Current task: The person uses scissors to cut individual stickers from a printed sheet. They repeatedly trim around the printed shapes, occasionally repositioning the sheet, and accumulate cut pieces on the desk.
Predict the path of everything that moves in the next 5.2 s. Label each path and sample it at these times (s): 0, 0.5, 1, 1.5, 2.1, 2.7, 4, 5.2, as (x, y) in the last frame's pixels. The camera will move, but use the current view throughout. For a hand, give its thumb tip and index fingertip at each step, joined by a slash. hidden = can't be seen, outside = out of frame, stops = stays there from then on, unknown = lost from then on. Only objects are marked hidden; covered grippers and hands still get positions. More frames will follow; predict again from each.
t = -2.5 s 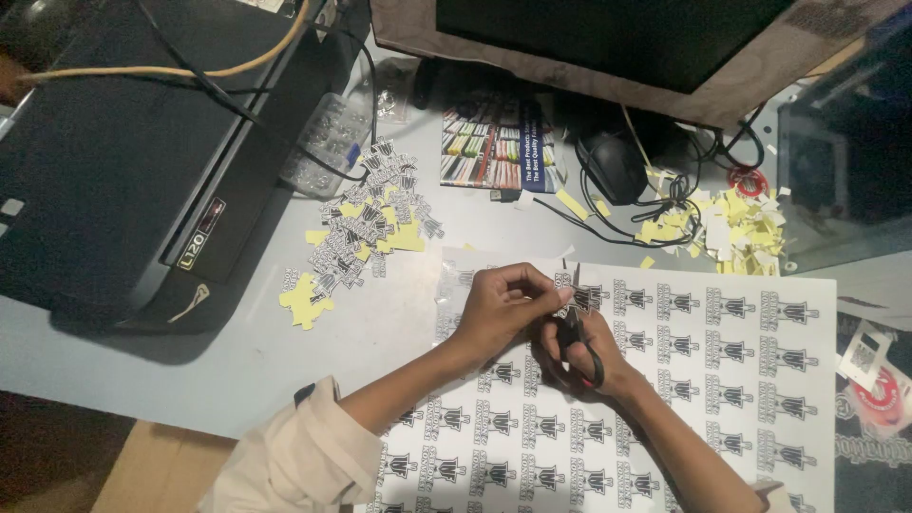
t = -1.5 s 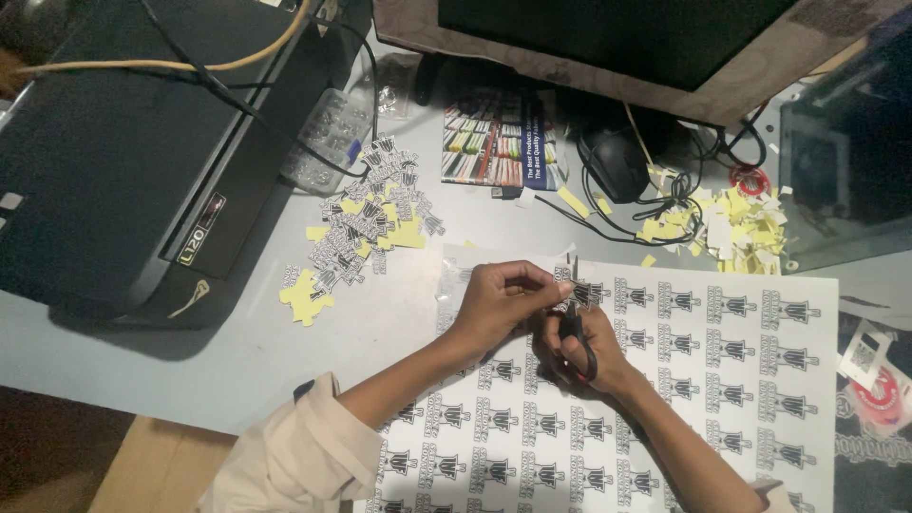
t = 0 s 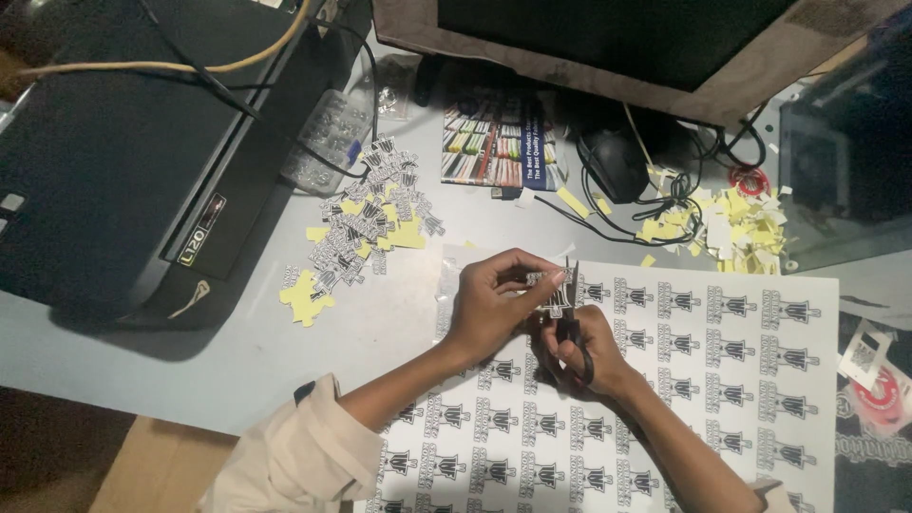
black-handled scissors: (570, 322) (573, 327) (572, 328) (570, 323) (570, 323) (568, 324) (608, 290) (630, 284)
small printed logo sticker: (559, 295) (563, 301) (562, 302) (567, 299) (557, 302) (548, 306) (541, 289) (393, 186)
left hand: (565, 280)/(558, 270) (566, 286)/(559, 275) (567, 288)/(560, 277) (565, 287)/(558, 276) (559, 289)/(557, 278) (555, 297)/(552, 281) (545, 287)/(551, 262) (416, 203)/(406, 198)
right hand: (550, 356)/(542, 362) (560, 360)/(541, 363) (563, 355)/(545, 358) (558, 355)/(542, 360) (555, 349)/(551, 356) (555, 348)/(559, 360) (555, 290)/(550, 291) (587, 278)/(570, 284)

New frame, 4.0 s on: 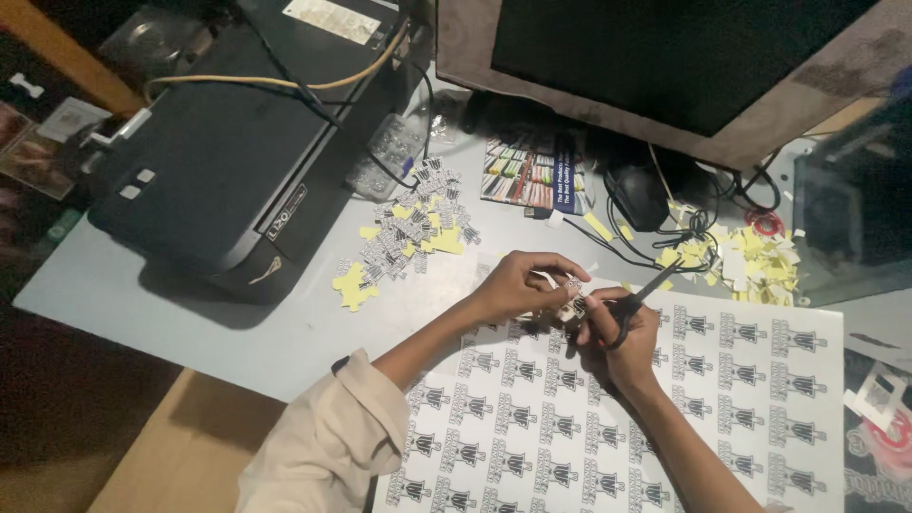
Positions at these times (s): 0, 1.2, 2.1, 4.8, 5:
black-handled scissors: (631, 304) (652, 302) (813, 319) hidden (850, 471)
large printed sticker sheet: (627, 416) (627, 416) (627, 416) (551, 463) (604, 397)
small printed logo sticker: (571, 298) (452, 198) hidden hidden hidden
left hand: (575, 296)/(582, 276) (469, 214)/(460, 210) (482, 244)/(493, 235) (367, 404)/(370, 383) (368, 398)/(368, 358)
right hand: (584, 300)/(579, 302) (613, 293)/(597, 298) (772, 298)/(771, 278) (805, 511)/(838, 499) (787, 454)/(812, 450)

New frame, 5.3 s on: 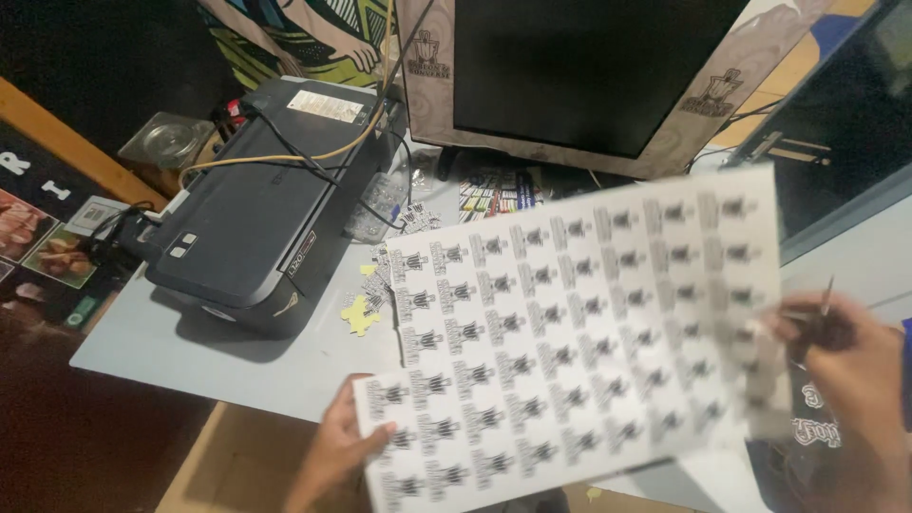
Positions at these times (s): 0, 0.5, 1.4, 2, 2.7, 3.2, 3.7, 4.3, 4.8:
black-handled scissors: (818, 328) (714, 380) (706, 441) (671, 455) (680, 435) (690, 433) (711, 462) (764, 501) outside
large printed sticker sheet: (577, 342) (616, 315) (606, 359) (565, 241) (570, 290) (571, 289) (565, 288) (575, 295) (576, 294)
left hand: (397, 428)/(382, 379) (492, 404)/(458, 352) (476, 378)/(474, 361) (432, 392)/(438, 412) outside/(485, 484) unknown
right hand: (778, 333)/(787, 301) (675, 379)/(703, 338) (676, 437)/(718, 427) (629, 440)/(647, 413) (646, 420)/(681, 394) (656, 415)/(685, 397) (665, 438)/(706, 402) (718, 463)/(758, 439) outside

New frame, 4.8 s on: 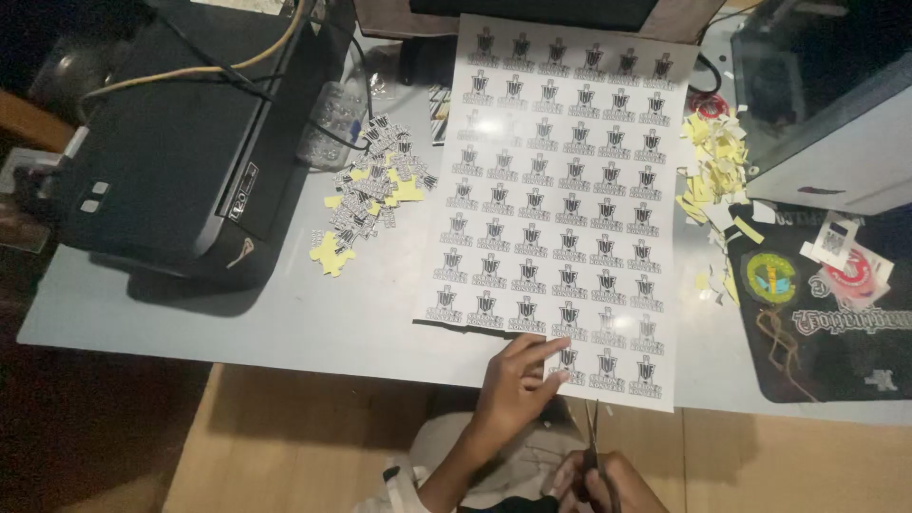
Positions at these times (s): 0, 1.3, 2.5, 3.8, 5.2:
black-handled scissors: (594, 459) (569, 416) (569, 406) (578, 401) (689, 450)
left hand: (567, 374)/(567, 336) (564, 376)/(556, 330) (561, 382)/(554, 336) (565, 389)/(557, 341) (506, 329)/(485, 285)
right hand: (587, 459)/(555, 490) (548, 419)/(534, 452) (549, 411)/(541, 457) (560, 392)/(551, 451) (695, 489)/(635, 485)

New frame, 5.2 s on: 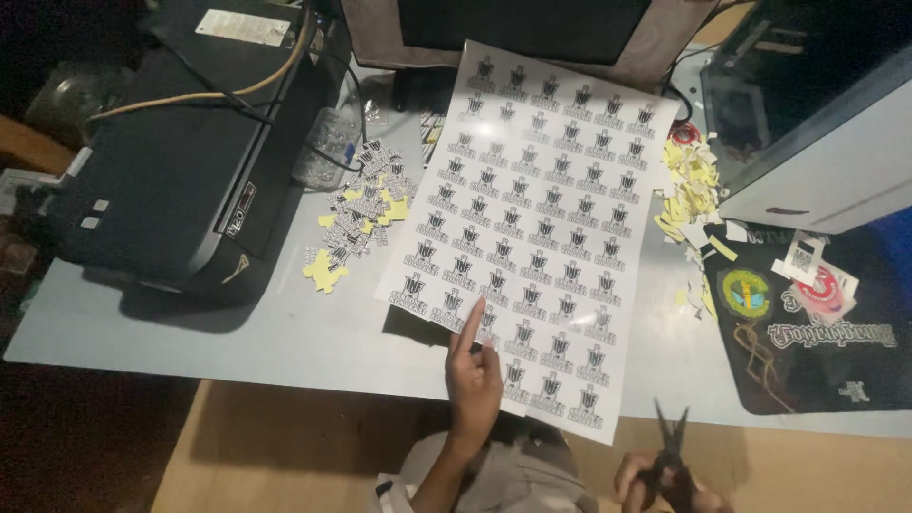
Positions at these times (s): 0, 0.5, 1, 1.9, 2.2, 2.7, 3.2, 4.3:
black-handled scissors: (670, 459) (695, 362) (722, 331) hidden hidden (549, 434) (514, 402) (512, 386)
large printed sticker sheet: (530, 235) (518, 272) (577, 363) (645, 328) (665, 337) (659, 334) (660, 337) (659, 329)
left hand: (494, 343)/(474, 301) (456, 455)/(464, 430) (394, 438)/(399, 421) (485, 350)/(488, 326) (491, 351)/(493, 327) stops
right hand: (676, 496)/(620, 496) (684, 352)/(657, 332) (712, 321)/(694, 316) (862, 440)/(812, 422) (800, 448)/(766, 420) (568, 426)/(534, 467) (526, 397)/(501, 431) (515, 401)/(494, 420)

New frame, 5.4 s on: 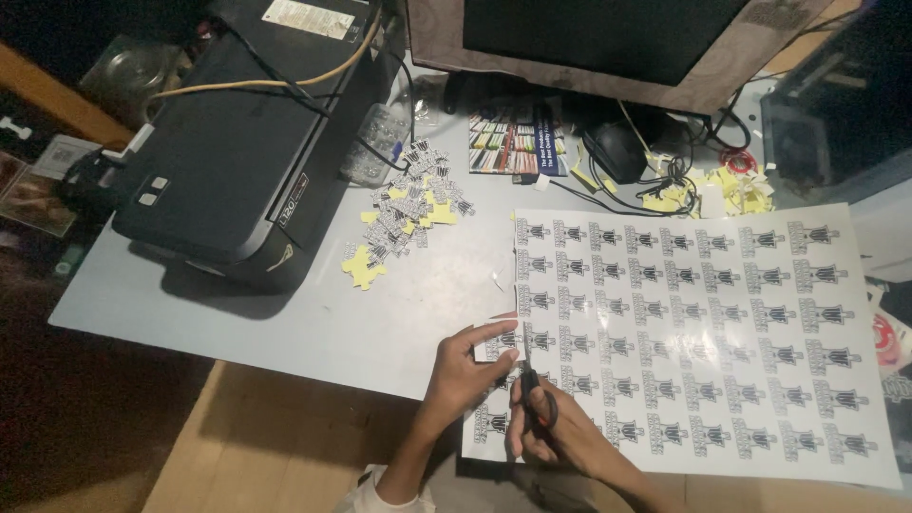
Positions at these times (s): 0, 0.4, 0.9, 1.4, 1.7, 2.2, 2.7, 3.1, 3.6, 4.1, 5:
black-handled scissors: (529, 376) (529, 372) (528, 367) (528, 357) (621, 366) (674, 404) (634, 370) (636, 363) (609, 366) (744, 370) (688, 362)
large printed sticker sheet: (684, 342) (681, 342) (679, 343) (680, 341) (680, 342) (649, 347) (639, 328) (632, 321) (628, 326) (600, 348) (534, 377)
small printed logo sticker: hidden hidden hidden (494, 345) (444, 324) (421, 313) (365, 317) (354, 327) (365, 329) (374, 333) hidden
left hand: (516, 351)/(515, 323) (516, 355)/(515, 325) (515, 354)/(515, 325) (515, 357)/(515, 327) (463, 336)/(458, 309) (429, 316)/(420, 292) (388, 324)/(368, 295) (374, 327)/(362, 303) (383, 325)/(367, 299) (407, 352)/(373, 306) (433, 399)/(411, 344)
right hand: (535, 389)/(512, 406) (534, 385)/(510, 404) (529, 380)/(513, 396) (524, 373)/(510, 385) (630, 382)/(594, 382) (658, 384)/(678, 353) (607, 375)/(610, 338) (617, 364)/(616, 324) (586, 371)/(601, 331) (702, 382)/(736, 336) (671, 371)/(698, 325)

